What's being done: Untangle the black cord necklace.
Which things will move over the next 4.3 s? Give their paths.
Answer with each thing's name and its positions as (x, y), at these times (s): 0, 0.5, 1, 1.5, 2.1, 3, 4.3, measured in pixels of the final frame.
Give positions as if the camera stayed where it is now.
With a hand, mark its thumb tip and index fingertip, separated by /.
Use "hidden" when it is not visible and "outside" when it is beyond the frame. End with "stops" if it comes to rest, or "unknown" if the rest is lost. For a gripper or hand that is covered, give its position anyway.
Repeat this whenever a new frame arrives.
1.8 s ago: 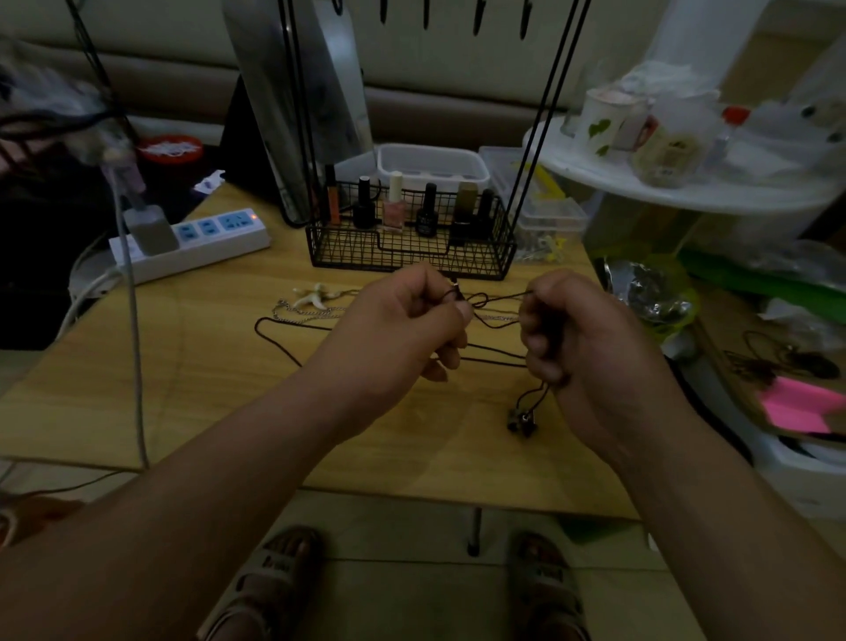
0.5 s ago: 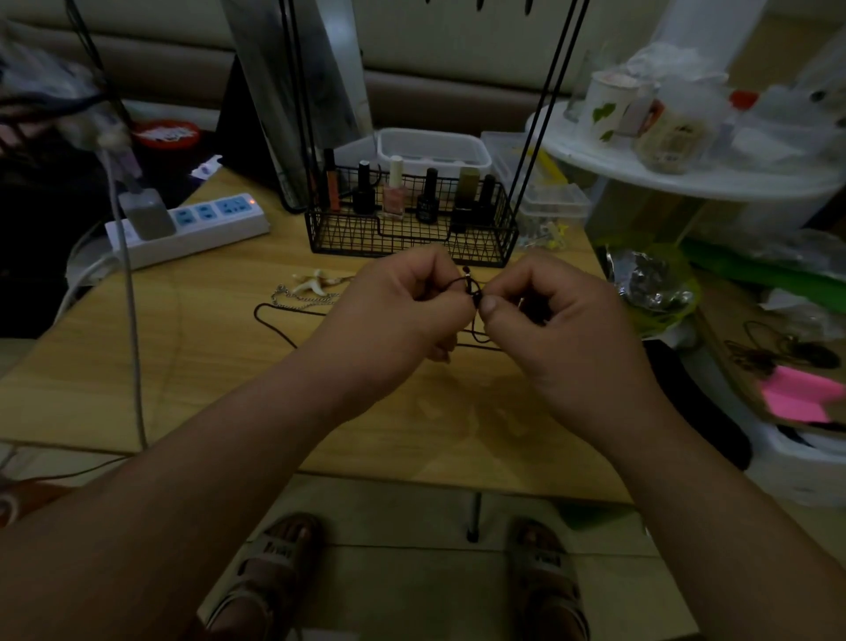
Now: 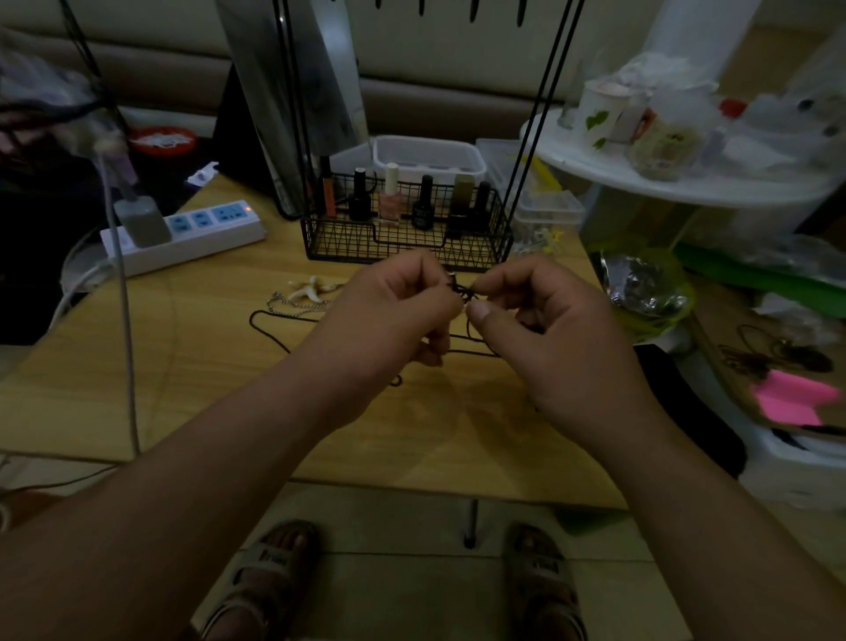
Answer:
black cord necklace with metal pendant and beads: (467, 297) (470, 316) (465, 323) (476, 304) (483, 314) (481, 301) (511, 334)
left hand: (460, 303)/(448, 310) (460, 317)/(467, 309) (454, 307)/(454, 316) (425, 271)/(428, 281) (457, 314)/(460, 323) (343, 223)/(355, 237) (470, 308)/(471, 321)
right hand: (473, 306)/(478, 292) (469, 326)/(467, 327) (466, 320)/(469, 320) (487, 315)/(487, 315) (502, 304)/(496, 309) (512, 277)/(508, 319) (498, 300)/(498, 302)

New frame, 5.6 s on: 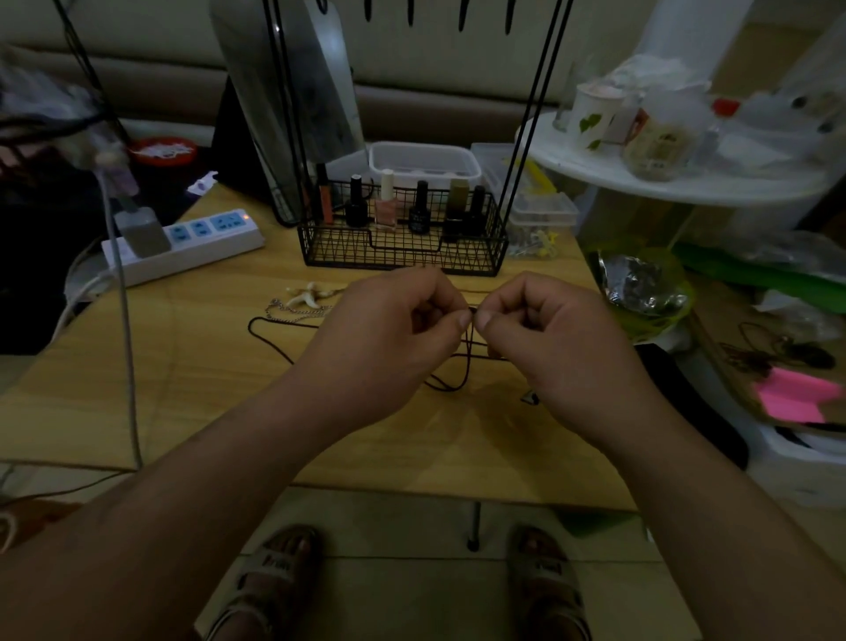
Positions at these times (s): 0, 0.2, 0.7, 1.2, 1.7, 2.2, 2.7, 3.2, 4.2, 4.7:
black cord necklace with metal pendant and beads: (471, 341) (471, 344) (463, 345) (471, 352) (455, 358) (461, 356) (455, 354) (447, 369) (451, 366) (441, 373)
left hand: (462, 320)/(462, 324) (463, 317)/(462, 324) (454, 319)/(454, 328) (453, 327)/(451, 333) (440, 336)/(436, 341) (443, 323)/(437, 328) (442, 321)/(435, 327) (442, 345)/(430, 347) stops
right hand: (477, 317)/(479, 323) (475, 320)/(476, 326) (475, 313)/(470, 324) (468, 322)/(467, 332) (457, 331)/(458, 334) (459, 320)/(455, 313) (456, 324)/(460, 324) (446, 341)/(448, 337) (450, 337)/(449, 333) (442, 343)/(444, 343)

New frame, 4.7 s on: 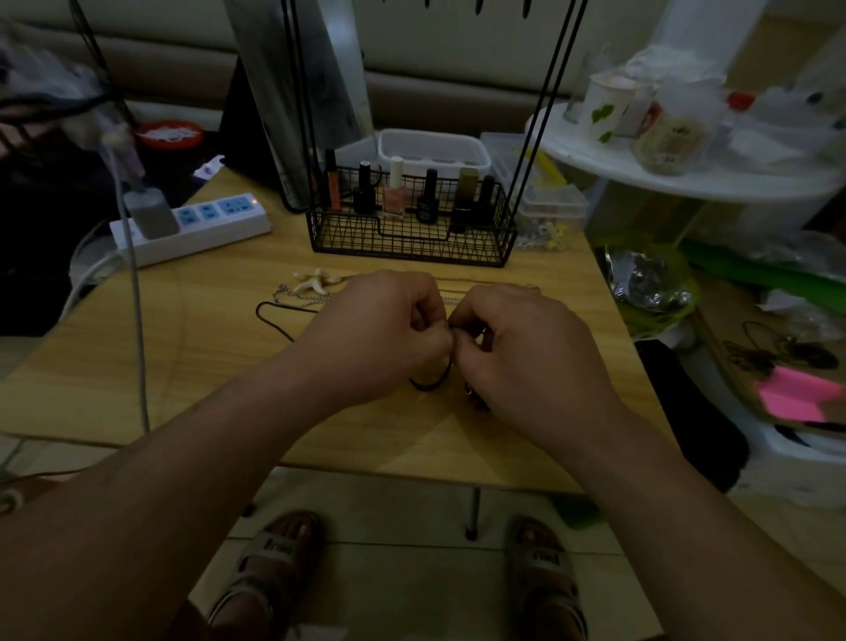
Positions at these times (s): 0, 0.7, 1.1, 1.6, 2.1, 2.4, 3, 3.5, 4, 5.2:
black cord necklace with metal pendant and beads: (449, 361) (443, 360) (448, 349) (448, 349) (474, 310) (487, 311) (473, 310) (472, 291) (508, 315) (471, 346)
left hand: (450, 332)/(443, 333) (445, 334)/(433, 337) (440, 318)/(436, 323) (444, 319)/(442, 321) (431, 307)/(428, 313) (452, 322)/(446, 324) (435, 239)/(415, 280) (337, 176)/(330, 207) (417, 267)/(396, 279) (472, 294)/(476, 307)
right hand: (451, 331)/(453, 331) (447, 332)/(450, 328) (460, 323)/(465, 328) (458, 320)/(456, 319) (516, 283)/(502, 289) (529, 268)/(517, 273) (488, 291)/(484, 313) (536, 274)/(520, 319) (545, 284)/(533, 321) (494, 302)/(499, 302)

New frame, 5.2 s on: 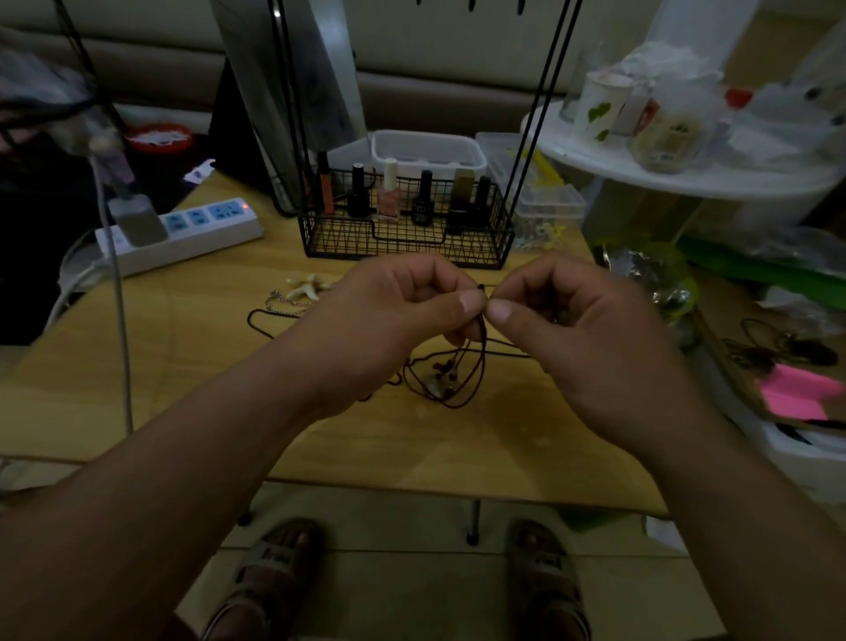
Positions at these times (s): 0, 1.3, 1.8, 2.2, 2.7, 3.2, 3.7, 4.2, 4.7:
black cord necklace with metal pendant and beads: (469, 354) (470, 364) (472, 364) (471, 362) (463, 373) (453, 363) (455, 372) (453, 373) (450, 356)
left hand: (469, 300)/(473, 313) (471, 324)/(467, 333) (474, 327)/(488, 308) (472, 320)/(474, 303) (466, 328)/(462, 331) (452, 315)/(451, 319) (460, 328)/(452, 332) (456, 330)/(450, 332) (443, 311)/(442, 317)
right hand: (492, 308)/(497, 308) (490, 321)/(487, 328) (495, 316)/(492, 328) (496, 310)/(490, 326) (477, 331)/(480, 338) (479, 313)/(474, 325) (476, 328)/(472, 335) (471, 337)/(468, 336) (478, 311)/(477, 317)

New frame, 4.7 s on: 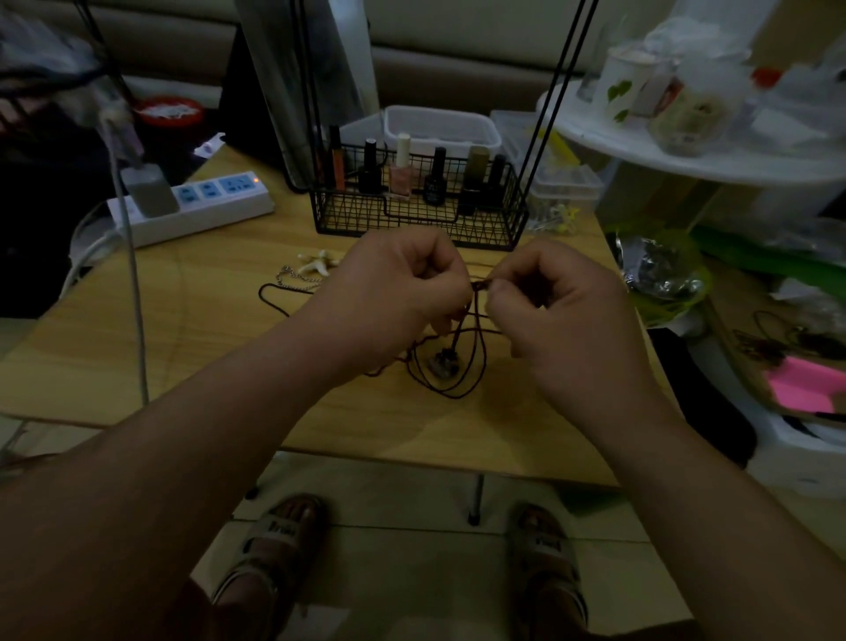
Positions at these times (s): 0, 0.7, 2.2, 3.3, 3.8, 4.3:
black cord necklace with metal pendant and beads: (463, 333) (530, 270) (470, 311) (549, 287) (558, 261) hidden
left hand: (457, 288)/(456, 294) (442, 288)/(442, 300) (395, 233)/(376, 244) (475, 303)/(488, 285) (402, 267)/(426, 261) unknown
right hand: (493, 288)/(492, 293) (662, 232)/(657, 234) (583, 244)/(584, 244) (712, 183)/(736, 200) (823, 166)/outside unknown

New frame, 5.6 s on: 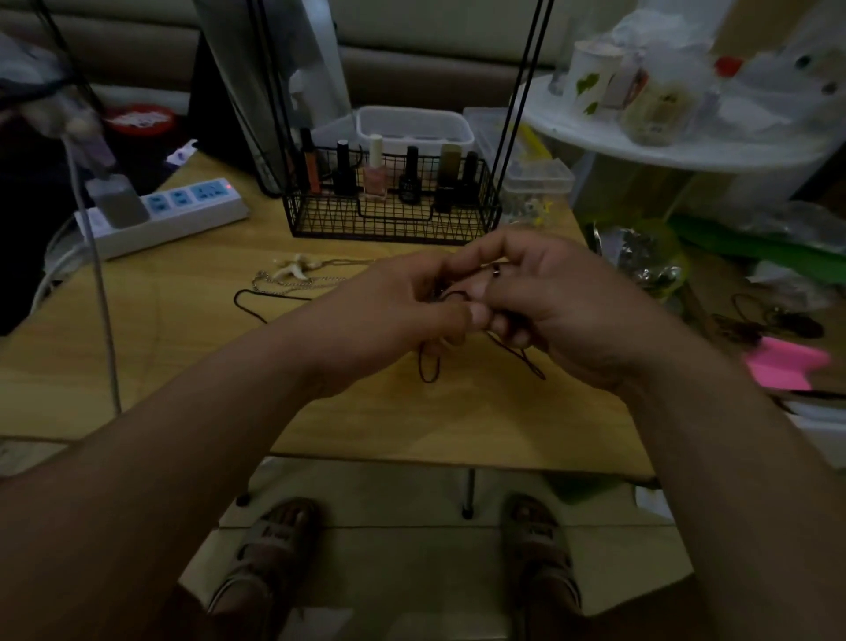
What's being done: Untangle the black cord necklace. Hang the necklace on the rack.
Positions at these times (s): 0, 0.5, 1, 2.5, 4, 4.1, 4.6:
black cord necklace with metal pendant and beads: (476, 324) (475, 300) (467, 302) (427, 385) (472, 263) (490, 257) (473, 276)
left hand: (476, 314)/(490, 278) (460, 249)/(457, 280) (448, 171)/(454, 220) (278, 305)/(291, 331) outside outside (452, 111)/(444, 127)
right hand: (478, 291)/(461, 272) (483, 268)/(477, 233) (501, 255)/(499, 217) (576, 298)/(566, 324) (425, 76)/(398, 85) (451, 89)/(442, 123) (473, 61)/(447, 131)

